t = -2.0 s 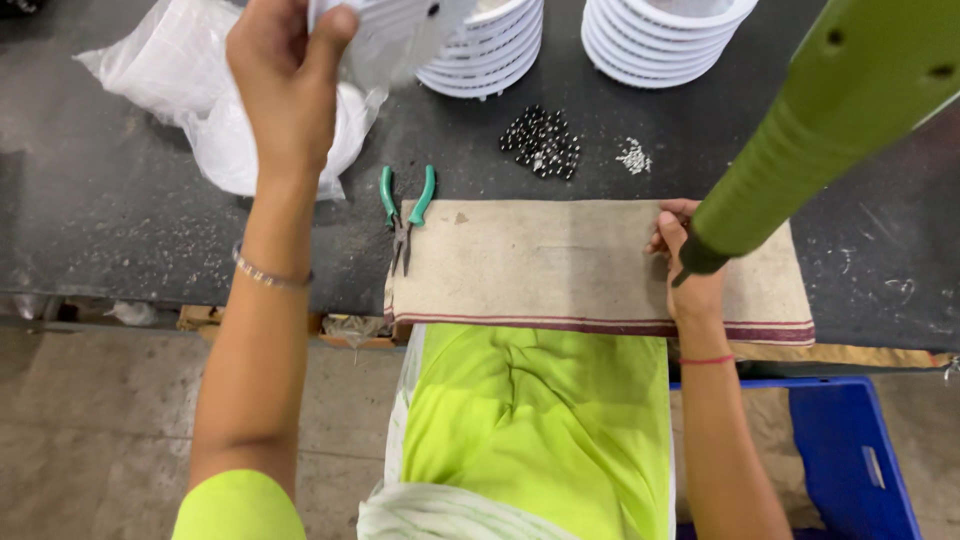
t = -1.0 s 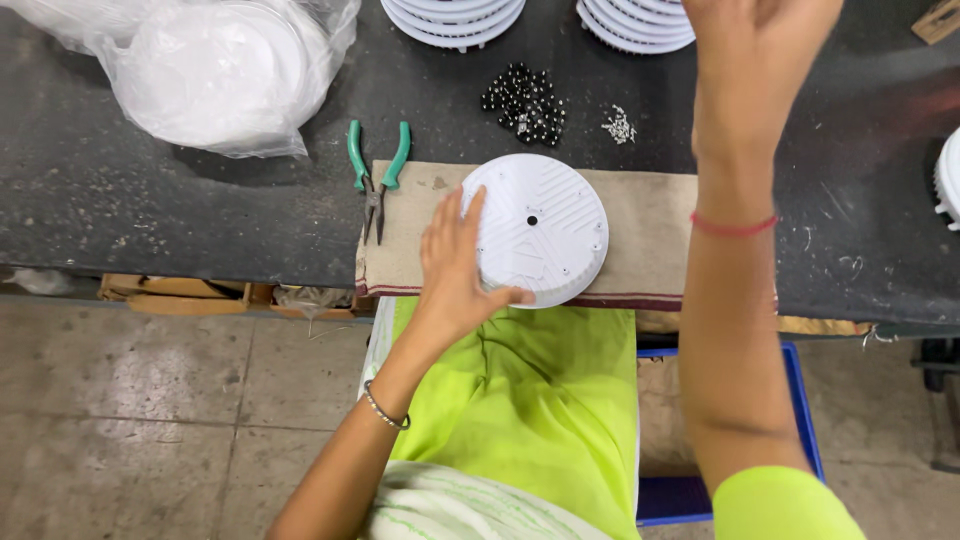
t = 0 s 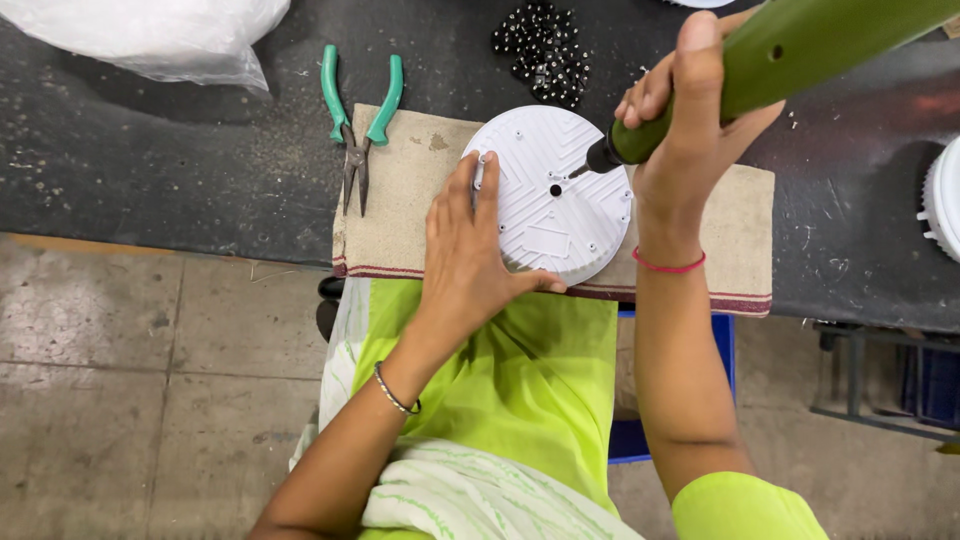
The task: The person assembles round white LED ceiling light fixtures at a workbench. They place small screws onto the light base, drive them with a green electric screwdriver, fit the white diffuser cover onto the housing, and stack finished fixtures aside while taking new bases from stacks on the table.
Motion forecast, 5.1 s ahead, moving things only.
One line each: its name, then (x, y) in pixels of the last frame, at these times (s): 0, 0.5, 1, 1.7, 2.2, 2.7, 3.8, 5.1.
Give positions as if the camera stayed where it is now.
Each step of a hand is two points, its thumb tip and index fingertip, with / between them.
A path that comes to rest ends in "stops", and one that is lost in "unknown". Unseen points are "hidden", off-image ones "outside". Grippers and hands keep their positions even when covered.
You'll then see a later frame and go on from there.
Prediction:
green electric screwdriver: (773, 63) (772, 82) (778, 98) (804, 83) (783, 85) (784, 106) outside (875, 218)
left hand: (558, 288)/(484, 153) (562, 292)/(488, 167) (560, 301)/(492, 173) (558, 284)/(487, 164) (560, 289)/(489, 169) (561, 291)/(490, 168) (565, 280)/(491, 160) (517, 63)/(517, 60)
right hand: (701, 27)/(687, 62) (700, 48)/(691, 73) (675, 61)/(675, 89) (739, 49)/(712, 85) (701, 55)/(682, 88) (692, 67)/(682, 97) outside/(719, 31) (908, 172)/(895, 190)

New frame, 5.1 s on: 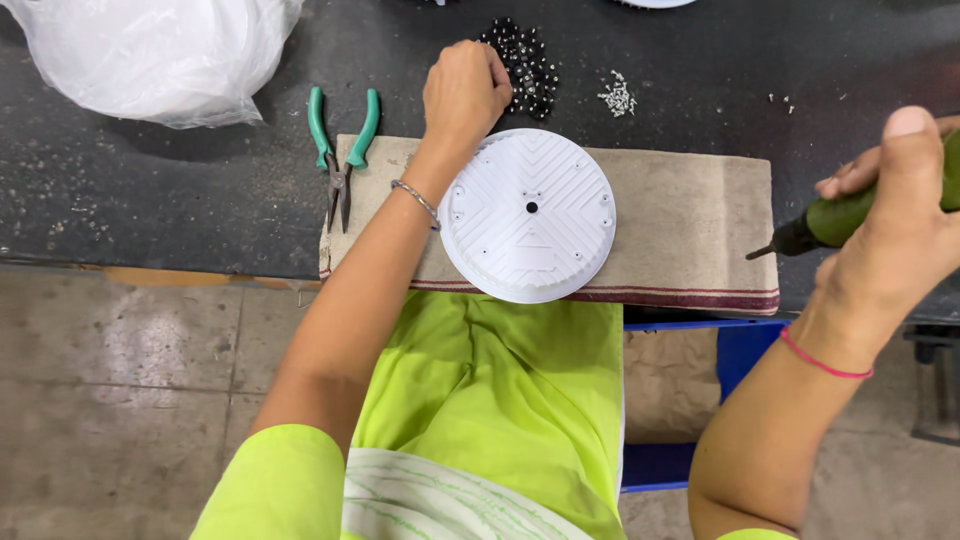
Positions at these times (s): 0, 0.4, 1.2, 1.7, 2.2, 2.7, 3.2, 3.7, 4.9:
green electric screwdriver: (893, 199) (875, 185) (850, 181) (833, 169) (714, 65) (719, 62) (649, 23) (608, 33) (612, 49)
left hand: (498, 85)/(497, 81) (502, 86)/(499, 78) (528, 189)/(536, 178) (523, 209)/(535, 191) (509, 233)/(533, 191) (509, 222)/(537, 181) (510, 227)/(537, 188) (508, 221)/(535, 183) (511, 205)/(486, 126)
right hand: (896, 144)/(888, 166) (859, 130)/(856, 153) (841, 134)/(832, 160) (828, 117)/(830, 137) (683, 59)/(695, 81) (707, 43)/(711, 71) (651, 15)/(655, 53) (617, 36)/(620, 65) (621, 47)/(622, 81)

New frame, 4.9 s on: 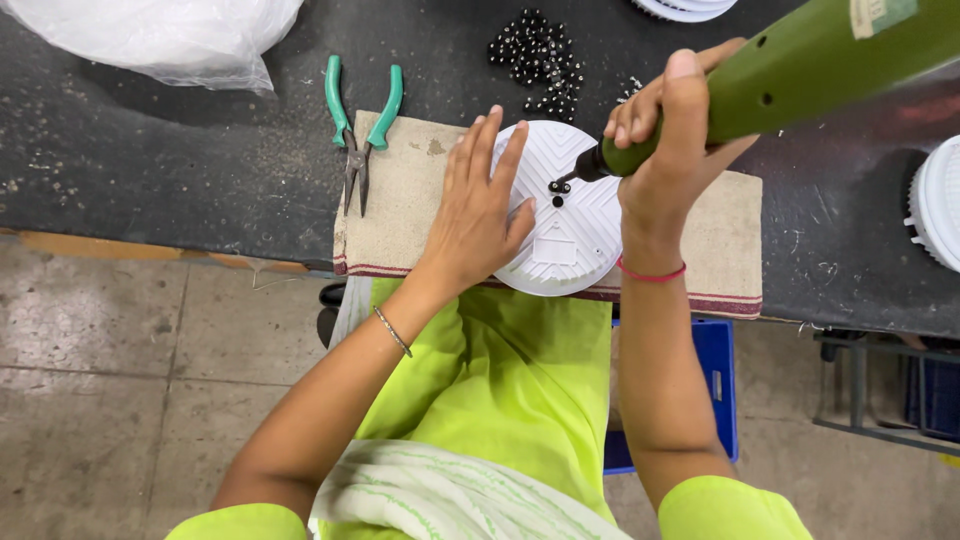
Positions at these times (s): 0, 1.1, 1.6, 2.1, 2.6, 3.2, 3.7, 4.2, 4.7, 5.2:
round white light base: (550, 207) (549, 207) (547, 207) (497, 213) (515, 197) (565, 200) stops
green electric screwdriver: (773, 78) (724, 62) (837, 63) stops
small black plastic clip: (559, 187) (559, 187) (559, 187) (530, 196) hidden hidden hidden hidden hidden hidden
white diffuser cover: hidden hidden hidden hidden hidden hidden outside (332, 96) (473, 230) (515, 267)
left hand: (529, 201)/(519, 120) (522, 198)/(522, 121) (501, 299)/(497, 284) (477, 285)/(471, 252) (445, 265)/(463, 251) (433, 198)/(475, 176) outside unknown
right hand: (684, 62)/(676, 94) (646, 62)/(646, 92) (711, 104)/(666, 115) (680, 148)/(654, 162) (667, 144)/(644, 166) (679, 144)/(669, 149) (686, 140)/(672, 147) (690, 147)/(674, 154) (567, 267)/(576, 232) (567, 279)/(572, 259)

